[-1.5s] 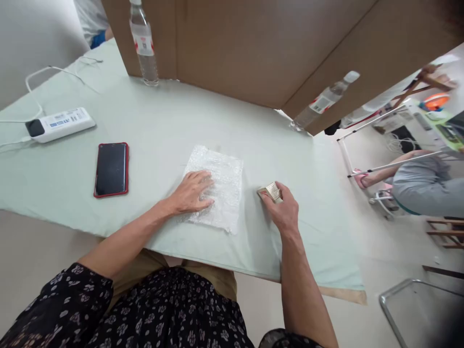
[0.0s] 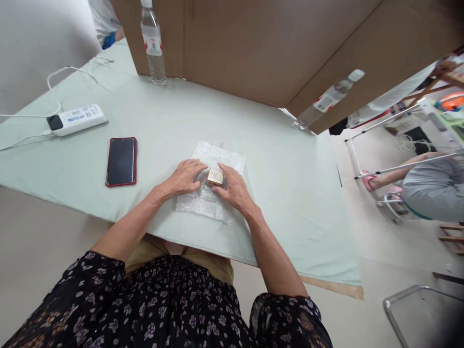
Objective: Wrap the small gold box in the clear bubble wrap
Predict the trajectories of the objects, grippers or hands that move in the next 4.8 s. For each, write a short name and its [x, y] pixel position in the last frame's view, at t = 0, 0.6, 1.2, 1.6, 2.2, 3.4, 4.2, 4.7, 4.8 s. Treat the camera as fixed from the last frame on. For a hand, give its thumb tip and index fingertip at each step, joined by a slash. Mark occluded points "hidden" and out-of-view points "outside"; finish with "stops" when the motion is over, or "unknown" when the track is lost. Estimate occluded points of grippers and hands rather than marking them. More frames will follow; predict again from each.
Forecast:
small gold box: [215, 177] [215, 177] [219, 176] [218, 184] [217, 185] [214, 189] [215, 190] hidden hidden
clear bubble wrap sheet: [212, 182] [214, 181] [220, 168] [221, 174] [218, 183] [217, 177] stops
left hand: [197, 182]/[208, 169] [197, 206]/[204, 196] [214, 172]/[211, 173] [214, 179]/[209, 177] [202, 197]/[204, 196] [206, 187]/[204, 189] [212, 184]/[207, 186] [198, 184]/[199, 176] [195, 181]/[196, 175]
right hand: [214, 185]/[216, 164] [224, 202]/[220, 203] [227, 173]/[228, 174] [225, 180]/[228, 181] [234, 197]/[229, 198] [223, 191]/[223, 193] [232, 186]/[228, 185] [211, 194]/[208, 187] [210, 194]/[208, 186]

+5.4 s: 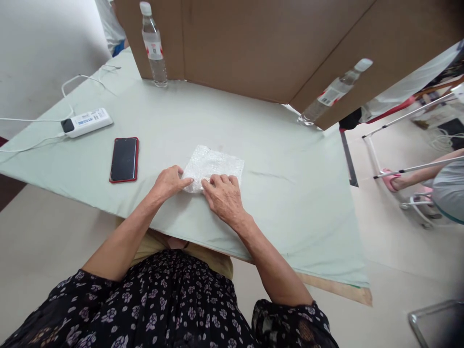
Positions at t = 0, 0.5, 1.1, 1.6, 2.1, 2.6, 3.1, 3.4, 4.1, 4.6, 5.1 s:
clear bubble wrap sheet: [213, 170] [218, 169] [221, 172] [223, 177] [223, 176] [221, 175] [217, 170] [215, 171] [216, 173] [217, 171] [214, 190]
left hand: [192, 180]/[183, 176] [199, 179]/[195, 178] [200, 189]/[210, 190] [206, 188]/[211, 188] [206, 189]/[211, 188] [208, 190]/[217, 188] [209, 190]/[219, 170] [208, 191]/[216, 168] [211, 187]/[219, 171] [212, 187]/[216, 180] [209, 188]/[213, 177]
right hand: [206, 190]/[203, 184] [204, 189]/[205, 185] [210, 193]/[207, 189] [240, 191]/[245, 182] [224, 186]/[242, 174] [223, 182]/[239, 167] [216, 181]/[228, 166] [214, 192]/[216, 170] [226, 174]/[232, 167] [214, 163]/[219, 163] [217, 189]/[211, 187]

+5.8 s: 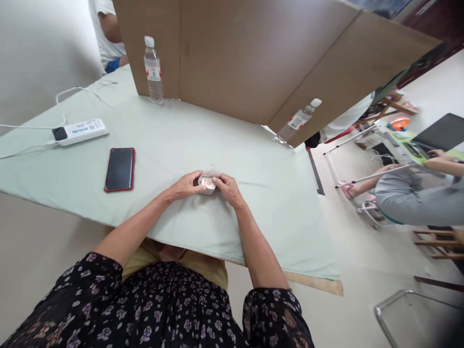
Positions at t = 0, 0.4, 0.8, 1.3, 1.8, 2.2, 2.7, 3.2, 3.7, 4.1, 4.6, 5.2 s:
small gold box: [207, 185] [208, 183] [208, 187] [207, 189] [205, 185] [202, 184] [200, 183] [200, 181] [201, 182] [198, 180] [199, 181] [204, 179]
clear bubble wrap sheet: [207, 184] [208, 181] [208, 185] [206, 187] [204, 183] [202, 183] [200, 182] [201, 179] [201, 181] [199, 179] [199, 181] [204, 179]
left hand: [207, 188]/[210, 176] [213, 176]/[211, 169] [212, 181]/[212, 177] [208, 181]/[207, 170] [205, 177]/[206, 170] [201, 172]/[203, 169] [199, 175]/[203, 172] [199, 175]/[203, 172] [199, 176]/[202, 172] [198, 176]/[202, 172] [190, 181]/[197, 162] [197, 187]/[202, 165]
right hand: [213, 178]/[211, 180] [212, 178]/[210, 176] [212, 174]/[212, 177] [210, 174]/[209, 176] [207, 169]/[207, 174] [202, 180]/[201, 175] [203, 180]/[199, 179] [199, 185]/[196, 183] [199, 186]/[198, 181] [198, 185]/[197, 185] [201, 186]/[208, 168] [203, 186]/[207, 169]

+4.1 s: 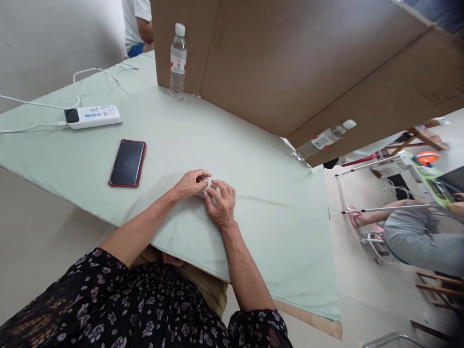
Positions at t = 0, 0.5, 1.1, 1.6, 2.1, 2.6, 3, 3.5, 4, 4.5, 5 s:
left hand: [207, 183]/[212, 178] [198, 188]/[208, 167] [204, 194]/[212, 171] [206, 192]/[211, 169] [208, 192]/[213, 168] [210, 190]/[213, 168] [212, 189]/[215, 169] [211, 185]/[214, 172] stops
right hand: [205, 192]/[204, 192] [209, 195]/[220, 177] [210, 194]/[218, 176] [219, 189]/[219, 183] [222, 174]/[224, 166] [219, 173]/[217, 167] [214, 193]/[208, 183] [214, 199]/[209, 188] [216, 192]/[211, 183] [217, 195]/[211, 185] [224, 194]/[219, 187]

